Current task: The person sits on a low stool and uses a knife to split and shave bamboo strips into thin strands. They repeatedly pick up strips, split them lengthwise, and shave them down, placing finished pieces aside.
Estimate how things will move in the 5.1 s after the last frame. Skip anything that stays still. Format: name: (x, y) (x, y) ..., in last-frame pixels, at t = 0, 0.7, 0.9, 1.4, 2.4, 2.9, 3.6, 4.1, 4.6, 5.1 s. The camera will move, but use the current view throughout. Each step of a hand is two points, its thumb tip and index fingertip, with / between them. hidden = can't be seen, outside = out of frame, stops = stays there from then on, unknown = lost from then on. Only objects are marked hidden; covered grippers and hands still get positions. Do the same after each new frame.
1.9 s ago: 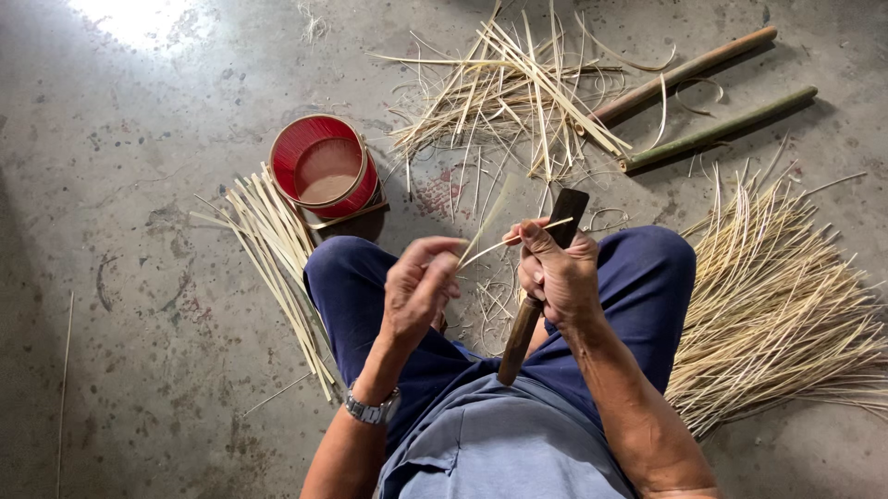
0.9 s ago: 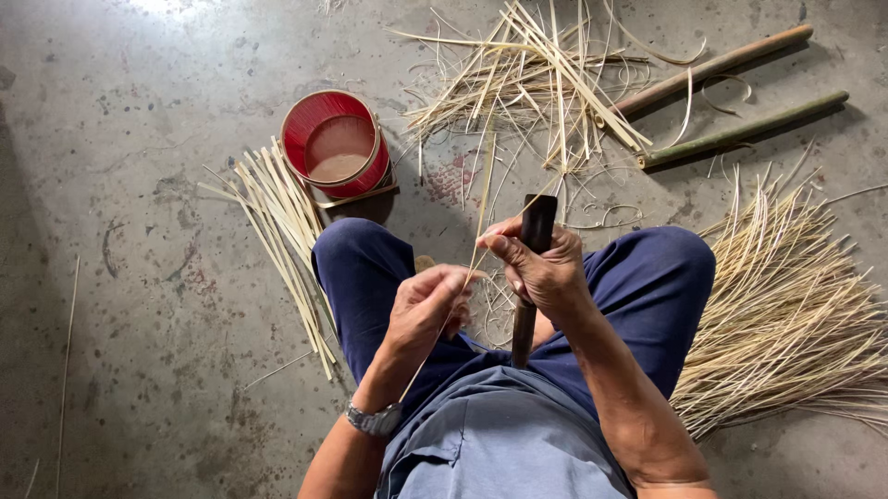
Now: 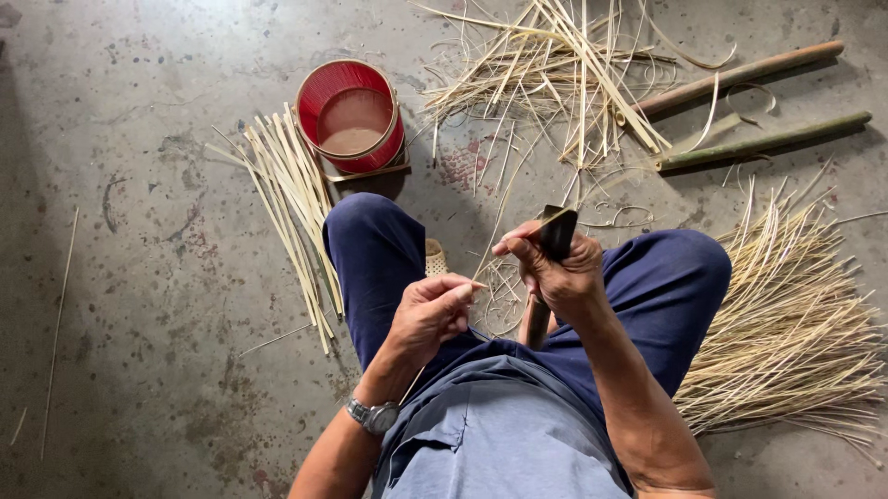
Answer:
wooden-handled knife: (547, 277) (567, 284) (573, 289) (554, 288) (530, 277) (529, 269) (498, 277) (503, 283) (501, 270) (515, 276)
thin bamboo strip split into strands: (488, 263) (512, 268) (507, 272) (496, 268) (477, 251) (462, 254) (453, 238) (437, 226) (457, 243) (470, 230)
left hand: (464, 285)/(476, 287) (487, 272)/(494, 280) (462, 253)/(474, 262) (466, 267)/(476, 273) (447, 267)/(461, 260) (418, 264)/(431, 267) (420, 270)/(433, 269) (396, 293)/(408, 301) (399, 268)/(411, 275) (413, 266)/(430, 267)
right hand: (516, 245)/(509, 244) (543, 258)/(535, 250) (553, 260)/(538, 258) (527, 264)/(519, 261) (494, 257)/(488, 252) (495, 258)/(485, 259) (471, 276)/(462, 273) (471, 277)/(464, 276) (471, 266)/(462, 262) (487, 261)/(469, 254)

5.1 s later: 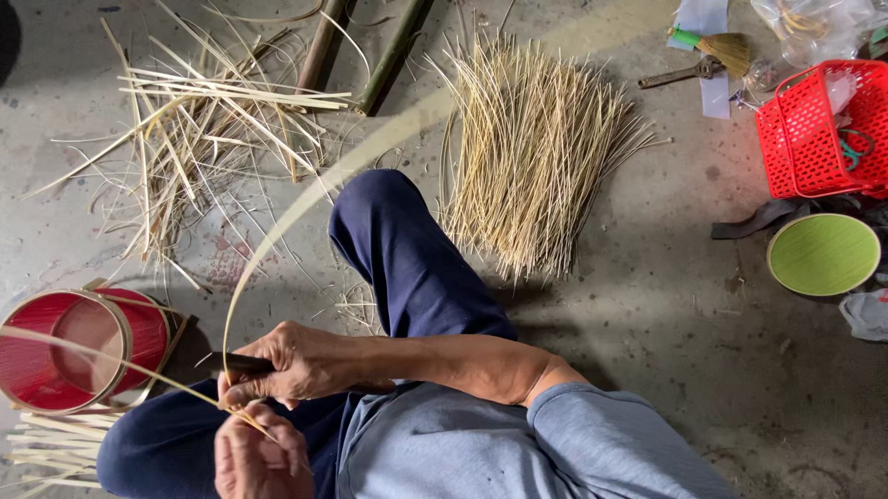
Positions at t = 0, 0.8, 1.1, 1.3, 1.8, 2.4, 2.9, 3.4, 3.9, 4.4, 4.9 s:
wooden-handled knife: (284, 370) (303, 363) (303, 353) (305, 347) (313, 348) (316, 361) (315, 345) (352, 327) (495, 146) (501, 198) (513, 227)
thin bamboo strip split into strands: (226, 367) (230, 348) (236, 349) (242, 339) (269, 372) (277, 349) (271, 337) (262, 299) (451, 67) (485, 121) hidden
left hand: (232, 433)/(250, 413) (237, 405)/(258, 394) (248, 392)/(268, 381) (275, 395)/(295, 389) (270, 374)/(283, 367) (275, 363)/(280, 355) (254, 363)/(265, 358) (302, 340)/(292, 332) (311, 349)/(305, 336) (324, 355)/(317, 349) (241, 354)/(227, 343)
right hand: (234, 402)/(226, 404) (244, 386)/(244, 392) (248, 374)/(246, 375) (253, 364)/(250, 366) (267, 358)/(269, 363) (264, 382)/(264, 363) (284, 368)/(282, 365) (290, 315)/(293, 321) (462, 107)/(466, 110) (497, 163)/(492, 167) (485, 196)/(484, 203)

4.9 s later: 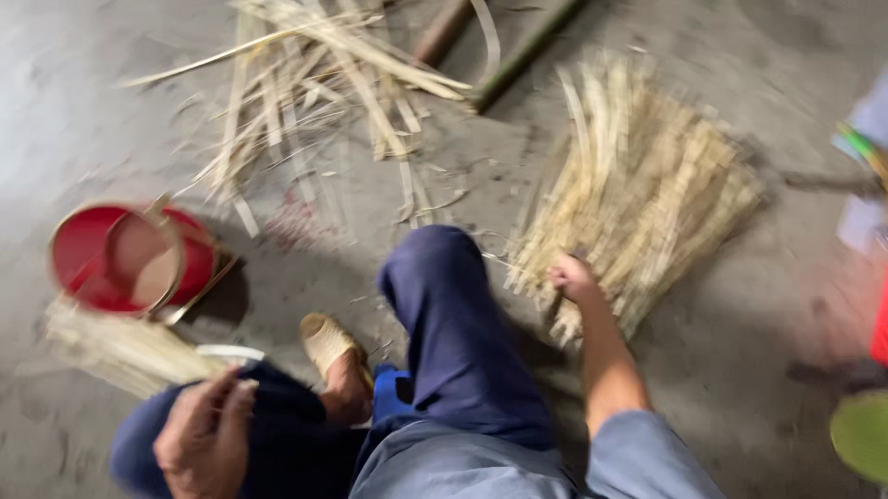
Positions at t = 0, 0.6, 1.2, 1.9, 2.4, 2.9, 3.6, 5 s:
wooden-handled knife: (562, 291) (376, 365) (379, 311) (381, 316) (283, 385) (347, 392) (360, 429) (454, 376)
flat pale bamboo strip: hidden hidden hidden (181, 384) outside outside (47, 426) outside
left hand: (243, 385)/(230, 369) (149, 366)/(158, 360) (217, 379)/(200, 392) (226, 392)/(228, 393) outside outside (40, 420)/(72, 385) outside
right hand: (544, 246)/(541, 253) (327, 317)/(310, 320) (354, 305)/(353, 307) (350, 308)/(349, 310) (225, 386)/(228, 382) (304, 402)/(310, 397) (302, 423)/(308, 414) (431, 344)/(412, 327)

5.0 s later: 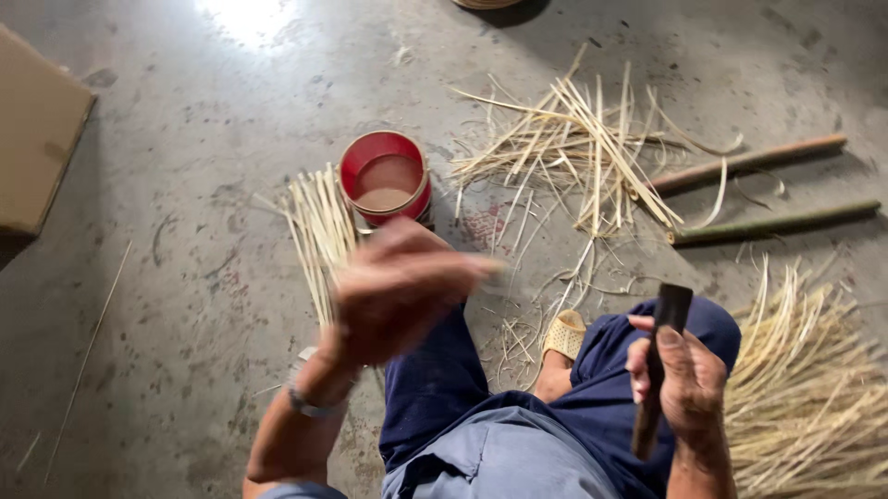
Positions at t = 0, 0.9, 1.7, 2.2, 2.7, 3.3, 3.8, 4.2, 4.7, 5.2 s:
wooden-handled knife: (659, 370) (568, 371) (572, 356) (556, 373) (531, 390) (527, 391) (529, 406) (527, 421) (524, 418) (568, 386)
flat pale bamboo strip: (382, 298) (437, 312) (368, 317) (417, 329) (413, 338) (407, 339) (410, 340) (411, 347) (405, 350) (420, 364)
left hand: (436, 270)/(441, 250) (507, 349)/(513, 318) (490, 336)/(502, 311) (480, 354)/(487, 325) (484, 388)/(491, 354) (484, 392)/(490, 361) (482, 406)/(489, 376) (482, 411)/(489, 382) (481, 409)/(488, 381) (455, 377)/(460, 336)
right hand: (670, 332)/(639, 321) (541, 362)/(526, 337) (548, 340)/(547, 351) (534, 373)/(514, 357) (508, 398)/(492, 372) (507, 408)/(490, 378) (511, 419)/(497, 391) (510, 433)/(506, 409) (514, 423)/(501, 401) (546, 394)/(542, 389)

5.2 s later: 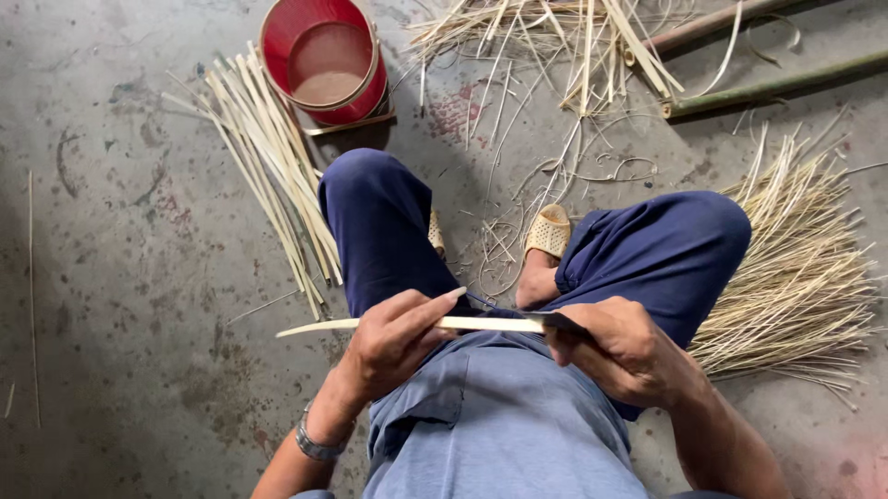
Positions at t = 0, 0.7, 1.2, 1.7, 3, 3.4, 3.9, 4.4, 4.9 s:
wooden-handled knife: (586, 337) (585, 322) (558, 325) (548, 331) (536, 321) (556, 305) (545, 304) (562, 291) (543, 298)
flat pale bamboo strip: (413, 323) (411, 325) (440, 319) (439, 312) (475, 278) (462, 289) (467, 291) (507, 250) (514, 237)
left hand: (454, 332)/(458, 289) (449, 310)/(454, 283) (470, 311)/(477, 281) (487, 304)/(486, 269) (480, 288)/(484, 280) (443, 318)/(446, 306) (460, 307)/(459, 303) (472, 294)/(471, 276) (465, 288)/(460, 290)
right hand: (559, 346)/(555, 341) (551, 328)/(539, 320) (528, 332)/(509, 321) (514, 308)/(498, 315) (498, 278)/(493, 283) (526, 255)/(511, 266) (508, 257)/(512, 280) (526, 243)/(520, 260) (506, 255)/(506, 270)

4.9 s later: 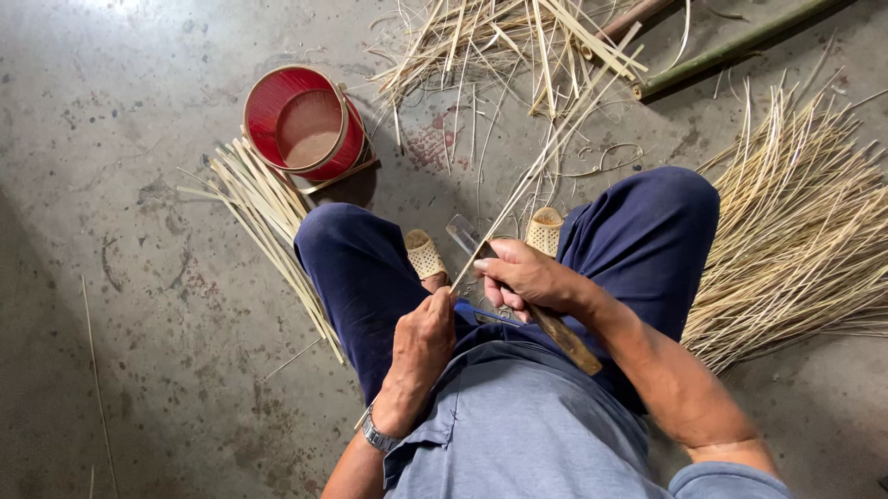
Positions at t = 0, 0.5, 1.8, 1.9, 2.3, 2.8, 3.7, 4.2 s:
wooden-handled knife: (523, 295) (534, 284) (517, 294) (515, 294) (516, 287) (513, 305) (520, 298) (520, 269)
flat pale bamboo strip: (486, 243) (508, 209) (513, 175) (531, 152) (521, 158) (528, 136) (530, 138) (410, 142)
left hand: (452, 301)/(448, 304) (445, 304)/(439, 292) (468, 274)/(462, 282) (466, 275)/(464, 276) (453, 295)/(445, 306) (460, 281)/(455, 289) (463, 286)/(476, 296) (449, 281)/(454, 266)
right hand: (477, 262)/(482, 276) (489, 245)/(489, 260) (476, 263)/(475, 276) (474, 263)/(472, 274) (471, 257)/(475, 269) (470, 273)/(475, 285) (481, 263)/(483, 270) (489, 227)/(496, 231)

